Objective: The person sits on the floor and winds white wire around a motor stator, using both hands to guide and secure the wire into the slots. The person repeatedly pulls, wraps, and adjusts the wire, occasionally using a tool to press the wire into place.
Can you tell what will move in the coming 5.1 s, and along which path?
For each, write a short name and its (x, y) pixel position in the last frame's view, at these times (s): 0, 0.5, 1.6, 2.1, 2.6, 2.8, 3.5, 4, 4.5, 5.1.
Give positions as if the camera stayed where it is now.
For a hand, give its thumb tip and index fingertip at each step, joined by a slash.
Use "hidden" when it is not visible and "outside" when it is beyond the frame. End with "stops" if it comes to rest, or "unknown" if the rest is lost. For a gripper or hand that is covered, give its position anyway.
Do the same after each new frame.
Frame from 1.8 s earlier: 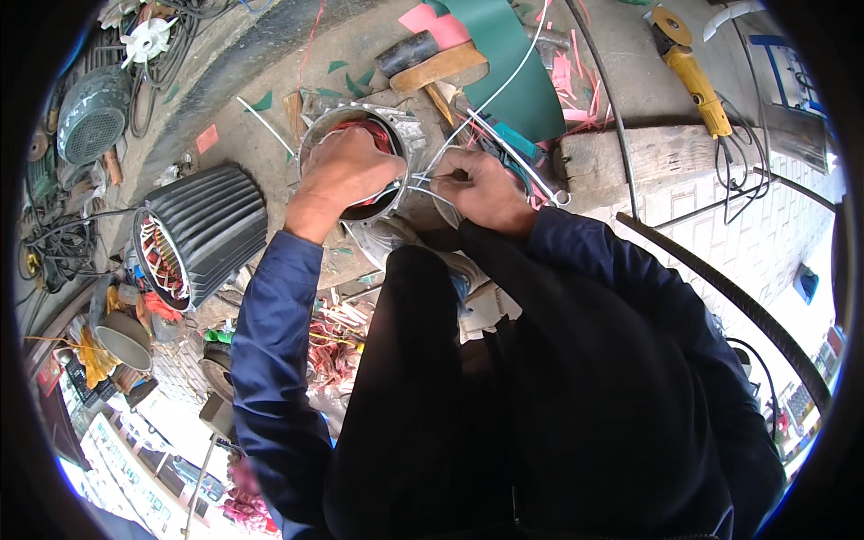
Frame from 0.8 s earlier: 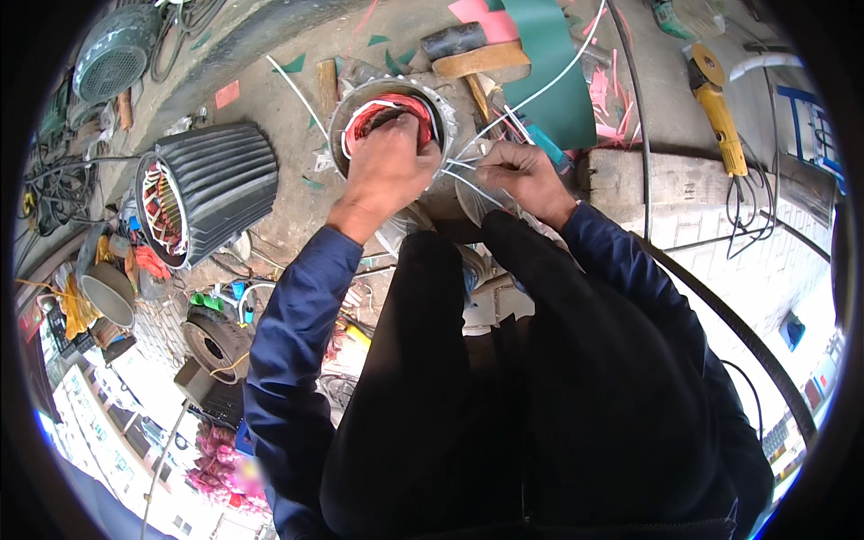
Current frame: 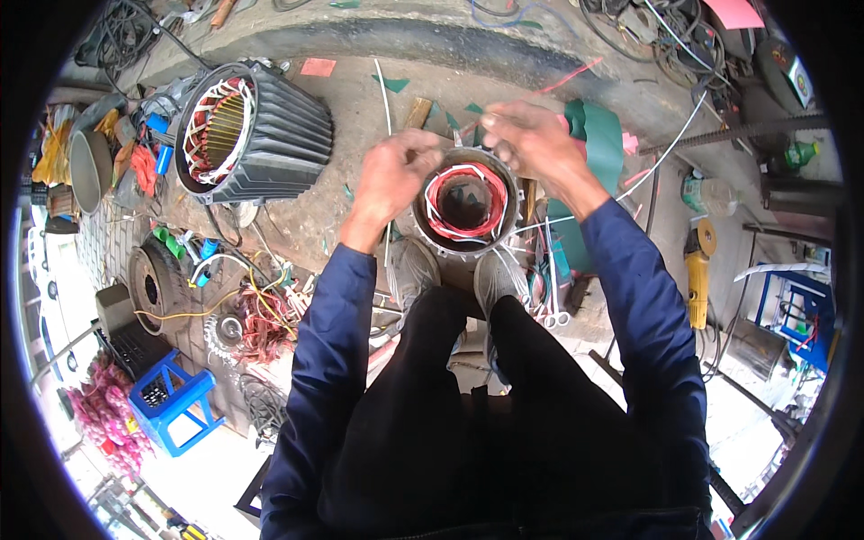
long white insulation sleeve: (657, 162) (657, 162) (631, 183) (653, 143) (472, 43) (464, 47) (457, 51) (484, 47) (524, 124) (576, 200)
thin copper lead wire: (543, 92) (396, 47) (363, 81) (413, 110) (377, 96) (371, 95) (426, 149) (417, 158) hidden hidden
left hand: (433, 151)/(431, 142) (436, 153)/(435, 152) (362, 81)/(365, 75) (432, 145)/(431, 145) (423, 147)/(424, 145) (423, 142)/(424, 140) (423, 151)/(426, 144) (418, 164)/(423, 152) (415, 190)/(419, 176) (414, 246)/(432, 229)
right hand: (489, 119)/(482, 127) (409, 86)/(419, 89) (525, 233)/(524, 243) (619, 156)/(609, 155) (445, 129)/(451, 127) (436, 141)/(443, 136) (429, 156)/(438, 154) (427, 164)/(440, 145) (448, 169)/(444, 164) (497, 257)/(487, 250)

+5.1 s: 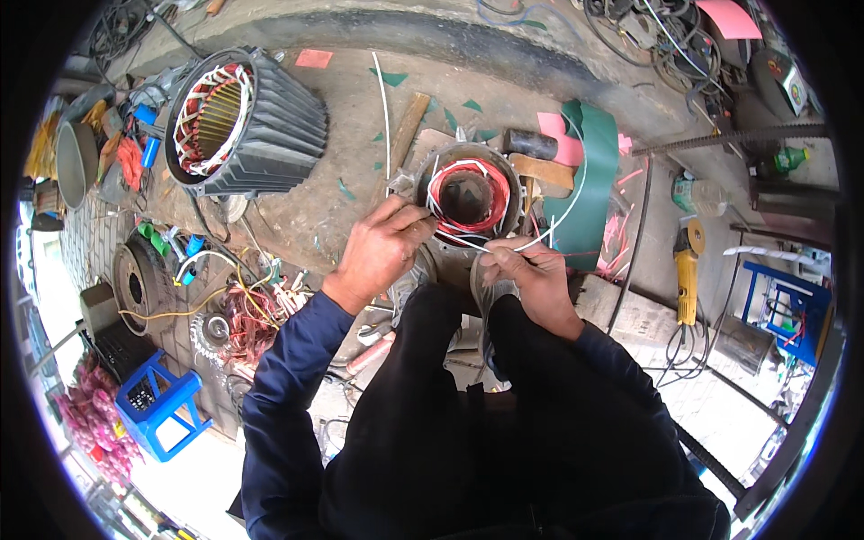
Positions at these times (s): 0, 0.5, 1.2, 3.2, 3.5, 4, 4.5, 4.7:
long white insulation sleeve: (574, 198) (577, 205) (582, 217) (591, 227) (591, 227) (601, 233) (663, 223) (711, 167)
left hand: (414, 242)/(433, 225) (451, 261)/(466, 243) (476, 245)/(478, 243) (479, 245)/(479, 242) (477, 245)/(479, 243) (510, 254)/(517, 245) (610, 263)/(608, 257) (626, 259)/(621, 256)
right hand: (499, 253)/(488, 246) (500, 253)/(487, 249) (512, 261)/(504, 260) (527, 267)/(524, 265) (528, 267)/(524, 263) (534, 266)/(530, 263) (616, 264)/(620, 261) (645, 254)/(649, 258)

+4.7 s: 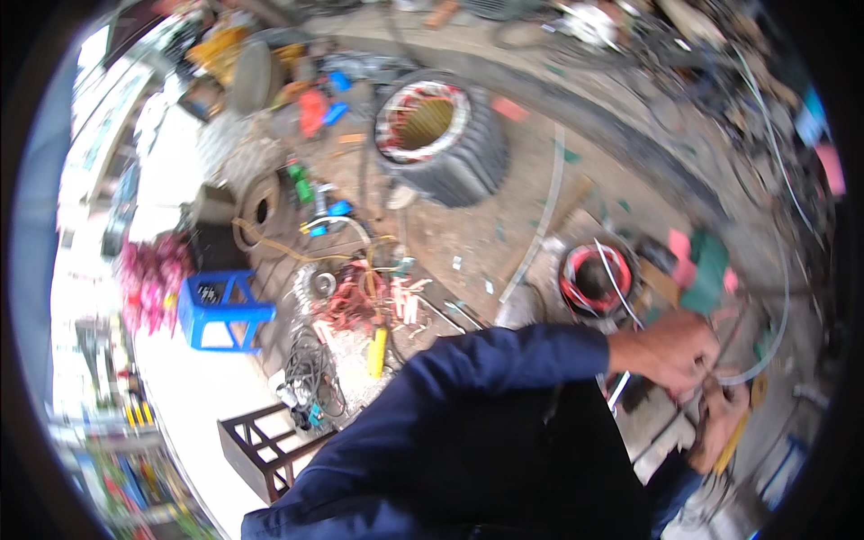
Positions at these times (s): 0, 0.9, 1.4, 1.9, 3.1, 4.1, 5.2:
long white insulation sleeve: (784, 313) (708, 314) (741, 318) (753, 315) (697, 298) stops
short white insulation sleeve: hidden hidden hidden hidden (650, 319) hidden (655, 182)
metal scissors: (618, 391) (618, 391) (642, 374) (660, 396) (657, 398) hidden (626, 373)
left hand: (691, 370)/(688, 365) (660, 335)/(657, 333) (654, 325)/(652, 325) (656, 319)/(650, 322) (651, 314)/(648, 312) (713, 370)/(723, 355) (576, 179)/(581, 175)
right hand: (707, 374)/(709, 379) (598, 405)/(606, 399) (584, 416)/(601, 410) (592, 436)/(597, 428) (609, 438)/(614, 433) (663, 337)/(666, 329) (643, 178)/(640, 169)

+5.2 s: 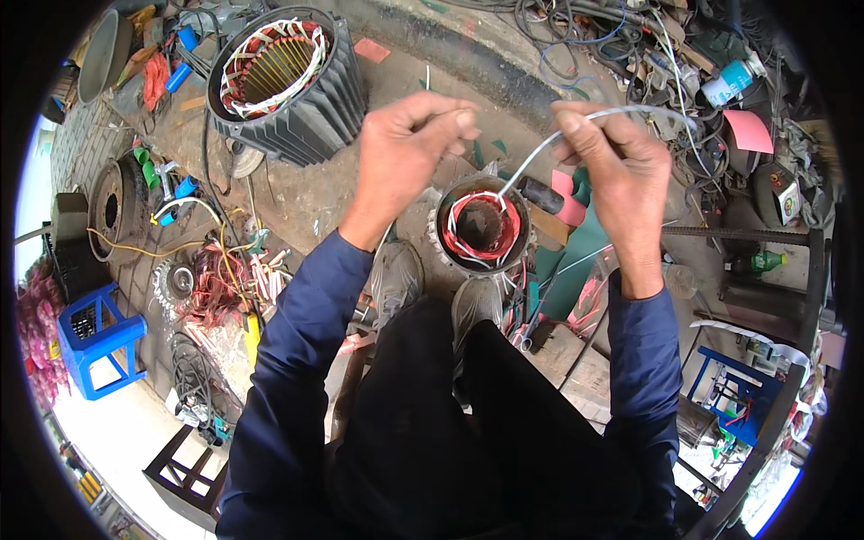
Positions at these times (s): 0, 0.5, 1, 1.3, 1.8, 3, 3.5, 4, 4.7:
short white insulation sleeve: (574, 126) (572, 119) (692, 135) (687, 129) (727, 143) (750, 143) (740, 131) (685, 118) (677, 127)
thin copper lead wire: hidden (548, 119) (549, 116) (573, 128) (572, 120) (589, 149) (588, 154) (565, 161) (532, 158)
left hand: (468, 120)/(472, 114) (527, 153)/(524, 152) (533, 148)/(538, 139) (545, 157)/(552, 139) (557, 149)/(566, 130) (575, 167)/(581, 155) (572, 171)/(579, 158) (562, 171)/(561, 159) (504, 172)/(497, 168)
right hand: (561, 120)/(555, 109) (556, 129)/(555, 130) (705, 118)/(694, 109) (682, 117)/(669, 108) (677, 129)/(658, 121) (698, 128)/(684, 121) (694, 124)/(677, 125) (625, 125)/(622, 133) (592, 133)/(600, 151)

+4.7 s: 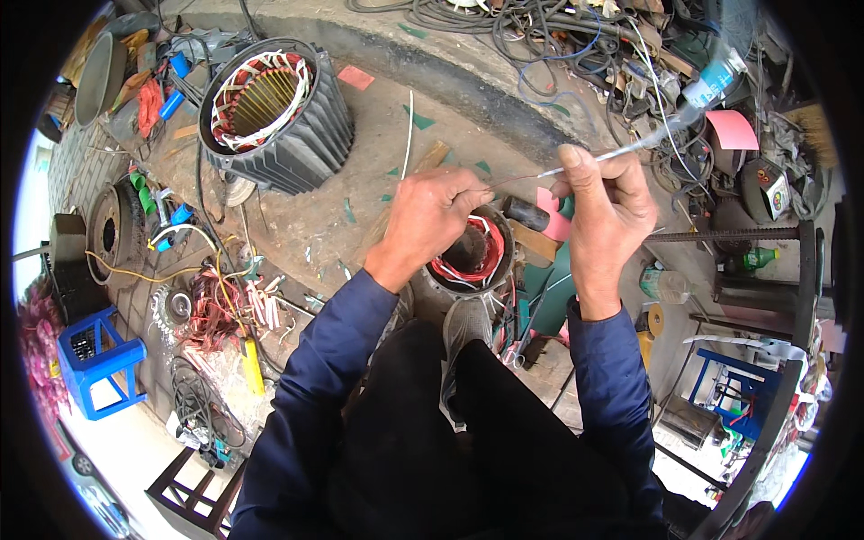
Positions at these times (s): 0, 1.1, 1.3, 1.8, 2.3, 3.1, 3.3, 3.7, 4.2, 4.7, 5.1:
short white insulation sleeve: (648, 139) (499, 142) (501, 160) (478, 169) (477, 168) (449, 203) (442, 197) (431, 258) (424, 295) (455, 227) (458, 232)
thin copper lead wire: (510, 180) hidden hidden (532, 119) (522, 134) (497, 192) (501, 189) (509, 274) hidden hidden hidden
left hand: (483, 195)/(477, 192) (446, 212)/(441, 193) (444, 214)/(440, 194) (453, 205)/(460, 180) (467, 184)/(463, 178) (438, 213)/(432, 209) (436, 213)/(430, 211) (410, 238)/(413, 230) (406, 249)/(411, 242) (429, 191)/(430, 188) (448, 209)/(435, 198)
right hand: (563, 153)/(572, 170) (445, 198)/(452, 190) (445, 196)/(453, 192) (448, 208)/(451, 200) (478, 194)/(483, 169) (509, 166)/(506, 175) (517, 161)/(505, 162) (541, 270)/(531, 269) (477, 323)/(480, 320) (481, 261)/(483, 263) (477, 268)/(478, 268)

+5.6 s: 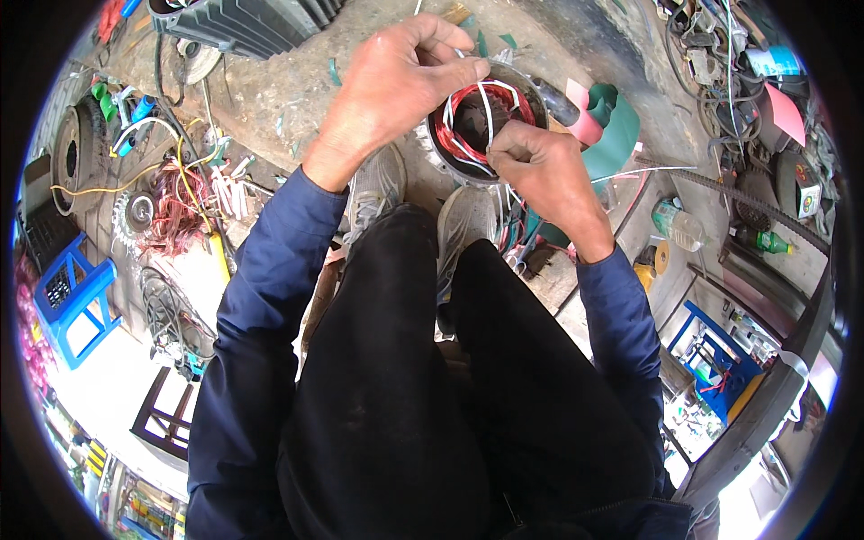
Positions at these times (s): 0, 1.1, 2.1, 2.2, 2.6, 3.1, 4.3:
short white insulation sleeve: (485, 103) (479, 152) (482, 184) (481, 183) (465, 159) (450, 155) (470, 173)
left hand: (478, 70)/(461, 52) (488, 122)/(487, 106) (475, 161)/(477, 154) (475, 162)/(478, 156) (462, 116)/(456, 110) (416, 107)/(418, 93) (421, 130)/(427, 112)
right hand: (498, 153)/(500, 156) (516, 220)/(513, 209) (489, 223)/(488, 216) (492, 223)/(490, 215) (484, 196)/(482, 190) (485, 195)/(483, 192) (518, 219)/(519, 213)

